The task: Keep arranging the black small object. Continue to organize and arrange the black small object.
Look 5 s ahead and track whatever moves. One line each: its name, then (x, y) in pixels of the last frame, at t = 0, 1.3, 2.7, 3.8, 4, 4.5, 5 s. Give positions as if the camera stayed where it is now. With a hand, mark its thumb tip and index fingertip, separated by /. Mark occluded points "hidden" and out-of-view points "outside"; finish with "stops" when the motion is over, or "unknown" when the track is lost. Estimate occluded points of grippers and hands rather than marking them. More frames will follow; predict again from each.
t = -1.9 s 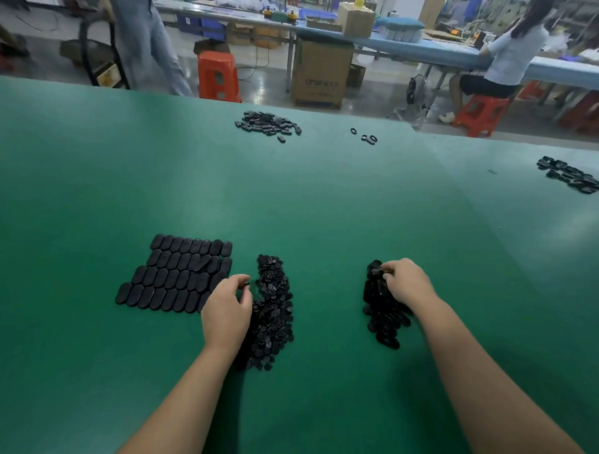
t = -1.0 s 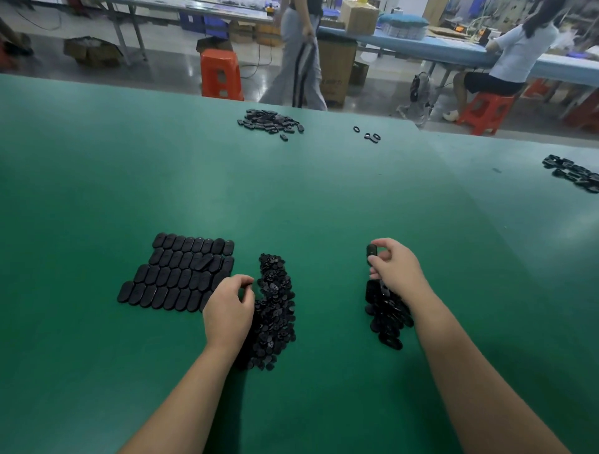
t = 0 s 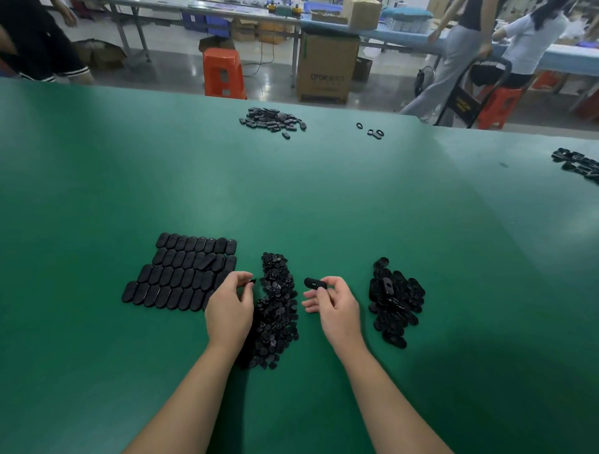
black oval plastic shell: (315, 284) (312, 282) (313, 282) (314, 284) (314, 284) (314, 283) (291, 272)
small black plastic insert: (252, 281) (309, 284) hidden hidden hidden hidden hidden
left hand: (248, 285)/(250, 278) (307, 288)/(313, 287) (306, 279)/(303, 276) (306, 285)/(311, 283) (306, 286)/(310, 283) (307, 283)/(312, 281) (287, 278)/(287, 267)

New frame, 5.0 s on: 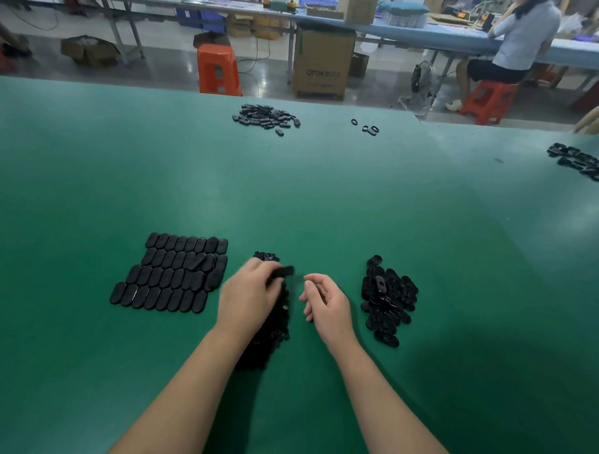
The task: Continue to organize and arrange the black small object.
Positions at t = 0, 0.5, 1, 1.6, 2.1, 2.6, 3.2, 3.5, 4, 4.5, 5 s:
black oval plastic shell: (282, 271) (182, 257) stops
black oval plastic shell: hidden hidden hidden hidden hidden (373, 263) (354, 253) (317, 262) (301, 278) stops
small black plastic insert: hidden hidden hidden hidden (250, 283) (248, 281) (246, 279) (249, 279) (250, 278) (253, 275) (293, 282)
left hand: (278, 277)/(278, 266) (181, 255)/(173, 250) (248, 271)/(251, 270) (244, 281)/(244, 285) (247, 283)/(246, 284) (248, 283)/(247, 285) (244, 281)/(241, 266) (246, 281)/(247, 275) (245, 280)/(249, 272) (252, 277)/(254, 277) (290, 284)/(297, 285)
right hand: (306, 284)/(301, 283) (304, 285)/(298, 286) (309, 288)/(299, 286) (311, 290)/(299, 288) (299, 289)/(292, 289) (365, 262)/(383, 263) (356, 254)/(352, 249) (311, 270)/(319, 264) (305, 280)/(298, 276) (301, 287)/(297, 283) (301, 286)/(296, 283)

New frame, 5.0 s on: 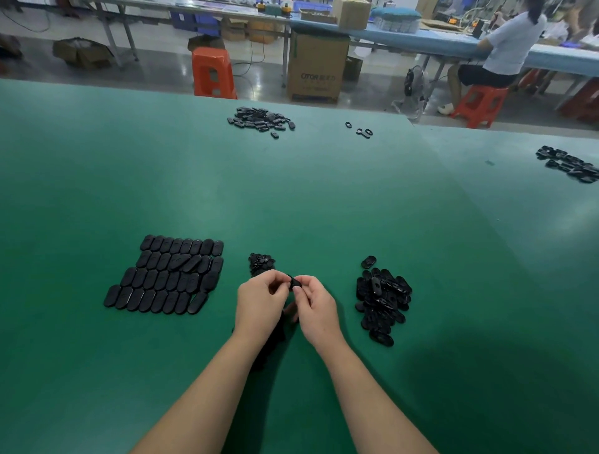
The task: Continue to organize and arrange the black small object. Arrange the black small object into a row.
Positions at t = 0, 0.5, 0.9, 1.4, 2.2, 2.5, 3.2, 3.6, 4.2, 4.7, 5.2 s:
black oval plastic shell: (295, 284) (296, 280) (303, 279) (299, 281) (302, 282) (301, 283) (179, 264) stops
left hand: (285, 285)/(293, 286) (290, 280)/(293, 284) (298, 286)/(301, 284) (295, 282)/(300, 279) (293, 283)/(299, 276) (292, 284)/(299, 271) (183, 262)/(176, 254) (242, 279)/(247, 276) (242, 284)/(247, 287) (241, 279)/(242, 289) (240, 279)/(243, 284)
right hand: (296, 287)/(292, 284) (299, 286)/(295, 282) (304, 286)/(301, 282) (303, 286)/(298, 285) (303, 285)/(299, 283) (302, 286)/(298, 287) (300, 284)/(293, 282) (299, 286)/(292, 284) (297, 288)/(290, 287) (340, 252)/(338, 250) (356, 258)/(369, 258)

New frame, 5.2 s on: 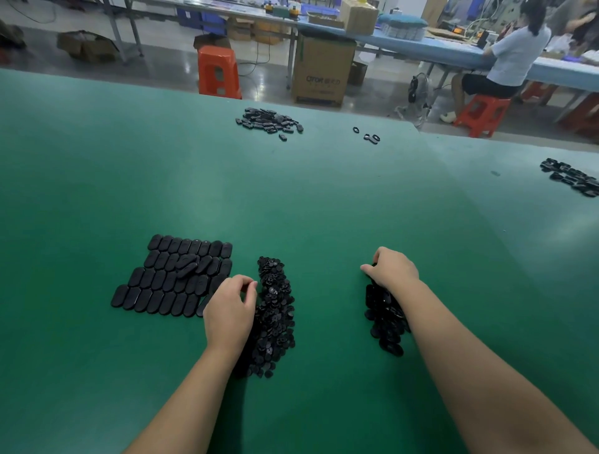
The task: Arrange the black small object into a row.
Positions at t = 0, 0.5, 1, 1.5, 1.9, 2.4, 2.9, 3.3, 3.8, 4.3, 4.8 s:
black oval plastic shell: (375, 267) (351, 248) (319, 280) (313, 286) (303, 285) (304, 286) (304, 287) (304, 286) (306, 288) (308, 288) (301, 291)
small black plastic insert: (253, 283) (251, 282) (249, 281) (248, 281) (256, 285) (298, 286) (298, 286) hidden hidden hidden hidden
left hand: (250, 283)/(252, 287) (246, 285)/(250, 279) (244, 285)/(248, 277) (243, 284)/(247, 280) (252, 285)/(257, 283) (294, 287)/(298, 286) (294, 286)/(301, 287) (300, 288)/(302, 279) (298, 290)/(301, 289) (301, 290)/(303, 290) (296, 292)/(300, 281)
right hand: (365, 265)/(378, 265) (353, 254)/(350, 237) (325, 284)/(321, 275) (319, 289)/(310, 286) (310, 293)/(303, 282) (305, 295)/(300, 287) (304, 295)/(300, 286) (310, 294)/(303, 288) (309, 292)/(304, 293) stops

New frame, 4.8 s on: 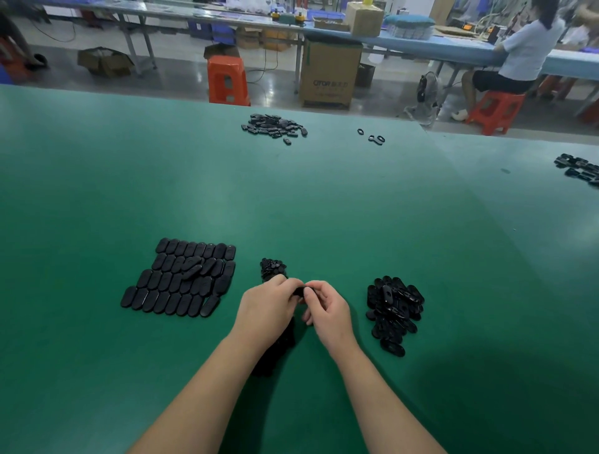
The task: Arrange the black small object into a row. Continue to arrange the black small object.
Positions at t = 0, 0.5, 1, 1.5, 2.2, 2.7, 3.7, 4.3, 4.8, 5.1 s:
black oval plastic shell: (300, 291) (183, 281) (189, 285) stops
black oval plastic shell: hidden hidden (387, 295) (387, 295) (387, 295) (387, 295) (390, 291) (321, 290) (314, 295) (311, 293)
left hand: (297, 292)/(301, 282) (187, 278)/(182, 270) (245, 293)/(249, 292) (254, 300)/(260, 297) (254, 291)/(256, 296) (253, 292)/(258, 288) stops
right hand: (307, 291)/(302, 291) (306, 290)/(300, 292) (307, 291)/(300, 294) (305, 292)/(299, 295) (305, 293)/(298, 296) (306, 296)/(299, 296) (388, 291)/(389, 282) (325, 290)/(319, 288) (311, 302)/(311, 299) (309, 301)/(306, 295)

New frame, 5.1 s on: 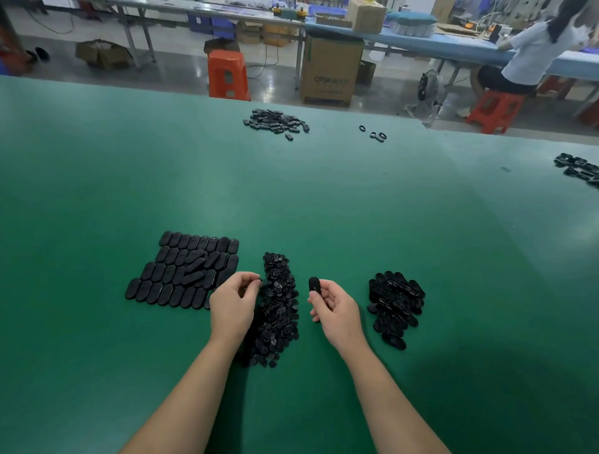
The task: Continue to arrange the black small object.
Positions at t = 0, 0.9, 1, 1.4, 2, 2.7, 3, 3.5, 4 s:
black oval plastic shell: (314, 286) (315, 289) (314, 289) (316, 292) (312, 286) (311, 289) (312, 288) (311, 287) (286, 272)
small black plastic insert: (260, 279) (308, 289) (308, 288) hidden hidden hidden hidden hidden hidden
left hand: (258, 282)/(262, 280) (305, 291)/(310, 289) (304, 291)/(308, 288) (303, 290)/(309, 288) (311, 290)/(304, 292) (303, 288)/(307, 288) (305, 290)/(306, 290) (304, 288)/(308, 280) (282, 276)/(283, 264)

